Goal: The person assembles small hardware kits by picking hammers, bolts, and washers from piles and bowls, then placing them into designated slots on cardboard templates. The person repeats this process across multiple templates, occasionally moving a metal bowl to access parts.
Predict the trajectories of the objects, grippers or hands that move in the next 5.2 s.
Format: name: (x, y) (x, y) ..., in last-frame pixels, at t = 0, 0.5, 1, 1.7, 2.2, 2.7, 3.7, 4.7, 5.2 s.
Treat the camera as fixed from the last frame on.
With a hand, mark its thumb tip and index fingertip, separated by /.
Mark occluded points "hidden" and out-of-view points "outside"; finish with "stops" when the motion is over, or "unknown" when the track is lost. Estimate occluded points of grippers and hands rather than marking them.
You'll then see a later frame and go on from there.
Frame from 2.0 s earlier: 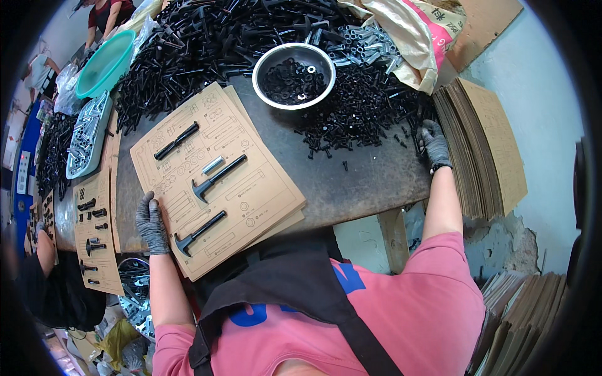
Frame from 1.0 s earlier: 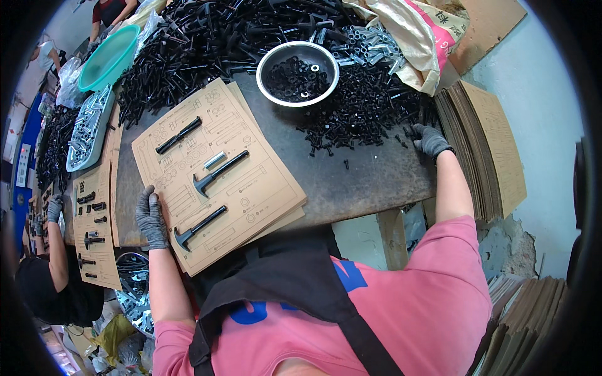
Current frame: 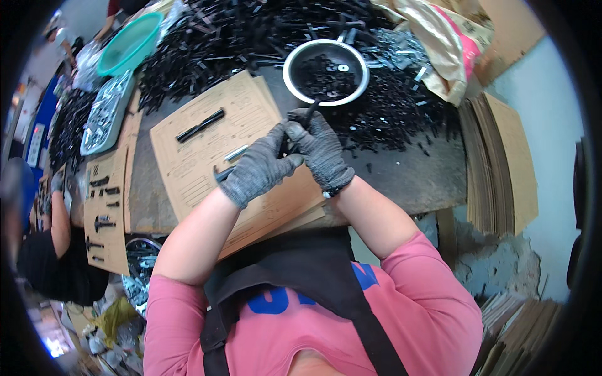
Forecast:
thin black bolt: (307, 115) (249, 114) (253, 128) stops
pair of black bolts: (290, 136) (241, 113) (244, 118) stops
left hand: (307, 161)/(294, 132) (239, 119)/(242, 111) (244, 127)/(243, 113) (248, 121)/(248, 109) (243, 124)/(241, 112) (227, 116)/(226, 105) (247, 133)/(251, 125) (244, 122)/(243, 109) (192, 155)/(188, 144)
right hand: (288, 125)/(289, 118) (288, 121)/(289, 121) (272, 128)/(265, 114) (320, 150)/(312, 135) (393, 147)/(396, 138) (432, 151)/(435, 146) (444, 232)/(441, 232) (387, 251)/(387, 250) (292, 212)/(290, 204)

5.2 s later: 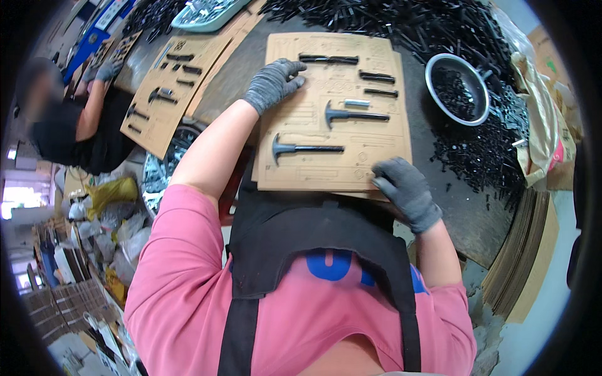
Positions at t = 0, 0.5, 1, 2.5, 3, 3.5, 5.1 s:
bunch of small black screws: hidden hidden hidden (439, 158) (347, 74) (332, 76) (341, 74)
left hand: (304, 79)/(304, 68) (305, 86)/(304, 74) (301, 85)/(300, 76) (422, 161)/(427, 157) (339, 82)/(348, 78) (335, 85)/(336, 66) (342, 83)/(340, 72)
right hand: (377, 184)/(378, 176) (330, 179)/(331, 168) (347, 175)/(348, 160) (440, 171)/(443, 164) (433, 169)/(434, 163) (426, 150)/(427, 143) (354, 73)/(351, 70)

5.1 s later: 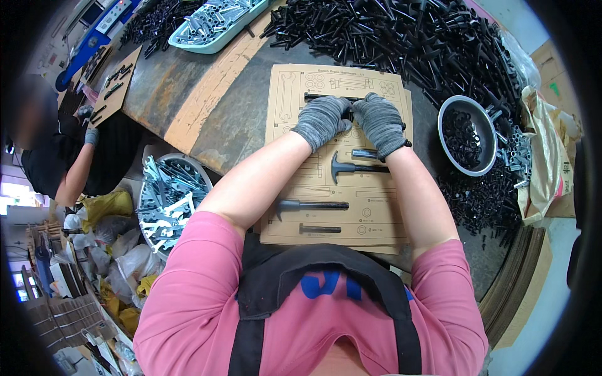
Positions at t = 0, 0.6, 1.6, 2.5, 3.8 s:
bunch of small black screws: (348, 115) (342, 113) (324, 110) stops
bunch of small black screws: hidden hidden (438, 193) (429, 170) (303, 111)
left hand: (349, 124)/(346, 111) (345, 123)/(345, 106) (424, 187)/(433, 179) (415, 172)/(419, 164) (308, 113)/(305, 106)
right hand: (361, 113)/(358, 108) (416, 179)/(416, 169) (435, 209)/(438, 201) (437, 195)/(436, 195) (317, 116)/(312, 113)

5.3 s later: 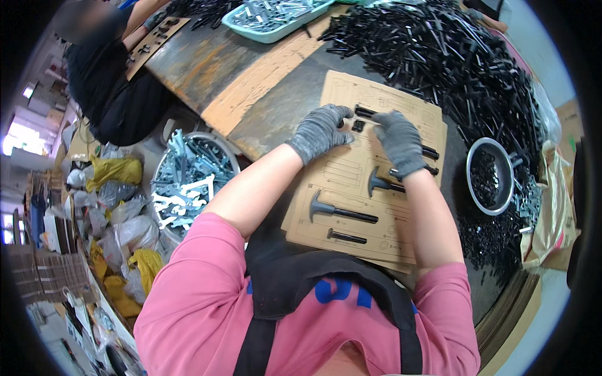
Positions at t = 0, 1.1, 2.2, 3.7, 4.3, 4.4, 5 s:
bunch of small black screws: (340, 123) (358, 126) stops
flat silver wrench: hidden (198, 185) (277, 190) (339, 100) stops
four black washers: hidden hidden hidden hidden (485, 164) (490, 164) (467, 127)
left hand: (349, 137)/(347, 118) (220, 186)/(214, 185) (292, 165)/(295, 162) (341, 96)/(327, 91) (343, 108)/(331, 99) stops
right hand: (377, 127)/(376, 119) (403, 182)/(401, 172) (307, 195)/(298, 179) (477, 172)/(475, 162) (487, 167)/(485, 160) (489, 165)/(488, 159) (465, 128)/(463, 119)

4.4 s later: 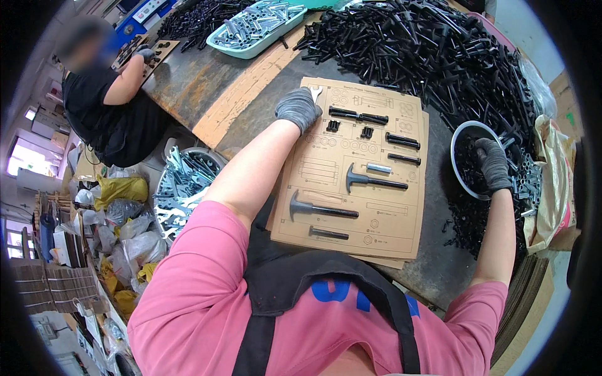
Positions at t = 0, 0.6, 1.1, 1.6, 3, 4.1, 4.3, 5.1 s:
printed cardboard template: (352, 168) (352, 168) (352, 168) (352, 168) (352, 168) (352, 168) (352, 167) (325, 160)
thin black bolt: (404, 158) (404, 158) (404, 158) (404, 158) (404, 158) (404, 158) (404, 158) (379, 163)
pair of black bolts: (403, 141) (403, 141) (403, 141) (403, 141) (403, 141) (403, 141) (403, 141) (382, 145)
long black bolt: (329, 233) (329, 233) (329, 233) (329, 233) (329, 233) (329, 233) (329, 233) (287, 216)
bunch of small black screws: (367, 133) (367, 133) (367, 133) (367, 133) (367, 133) (367, 133) (367, 133) (345, 130)
bunch of small black screws: (333, 126) (333, 126) (333, 126) (333, 126) (333, 126) (333, 126) (333, 126) (314, 117)
flat silver wrench: (311, 105) (310, 107) (311, 107) (311, 107) (311, 107) (311, 107) (311, 107) (295, 98)
four black washers: (479, 148) (442, 111) (340, 87) (342, 94) (338, 96) (339, 96) (339, 96) (325, 91)
left hand: (320, 110)/(309, 103) (317, 108)/(307, 104) (308, 109)/(310, 105) (328, 93)/(329, 88) (336, 99)/(337, 95) (280, 230)/(273, 200) (284, 248)/(277, 210) (247, 209)/(246, 185)
right hand: (480, 150)/(478, 144) (446, 114)/(442, 105) (340, 92)/(342, 85) (356, 90)/(353, 85) (346, 100)/(347, 96) (425, 203)/(426, 190) (426, 203)/(426, 189) (396, 214)/(392, 195)

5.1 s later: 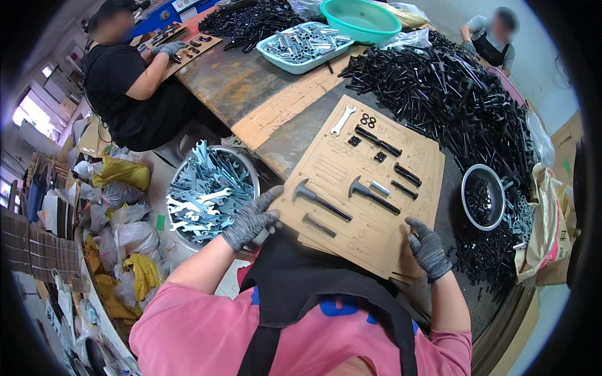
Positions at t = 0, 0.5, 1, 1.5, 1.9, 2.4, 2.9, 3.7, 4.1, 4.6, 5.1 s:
printed cardboard template: (356, 181) (292, 160) (275, 144) (242, 122) (239, 117) (240, 111) stops
thin black bolt: (404, 190) (333, 153) (308, 142) (264, 127) (253, 123) stops
pair of black bolts: (408, 175) (338, 139) (315, 129) (274, 117) (264, 114) stops
long black bolt: (319, 226) (244, 192) (219, 168) (188, 141) (186, 132) (189, 128) stops
bunch of small black screws: (380, 157) (307, 128) (288, 116) (255, 103) (249, 99) stops
bunch of small black screws: (355, 141) (282, 118) (267, 106) (240, 92) (239, 88) stops
flat silver wrench: (343, 120) (273, 102) (263, 91) (242, 80) (242, 75) stops
four black washers: (368, 120) (298, 98) (287, 89) (262, 79) (261, 76) stops
black bolt: hidden hidden hidden hidden hidden hidden hidden hidden (381, 113) (403, 130) (409, 146)
black bolt: hidden hidden hidden hidden hidden hidden hidden hidden (379, 109) (397, 130) (379, 131)
left hand: (279, 214)/(279, 191) (209, 182)/(209, 174) (221, 178)/(233, 170) (188, 150)/(196, 148) (180, 137)/(182, 139) (344, 126)/(344, 106) (401, 118)/(396, 91) (384, 91)/(385, 85) (379, 116)/(380, 101) (401, 139)/(404, 130) (378, 133)/(376, 127)
right hand: (410, 237)/(408, 220) (341, 211)/(337, 193) (322, 198)/(318, 175) (383, 202)/(381, 183) (397, 200)/(397, 180) (394, 182)/(391, 176) (389, 182)/(385, 176) (388, 182)/(384, 175) (385, 183)/(383, 176) (402, 158)/(399, 145) (408, 139)/(403, 139)

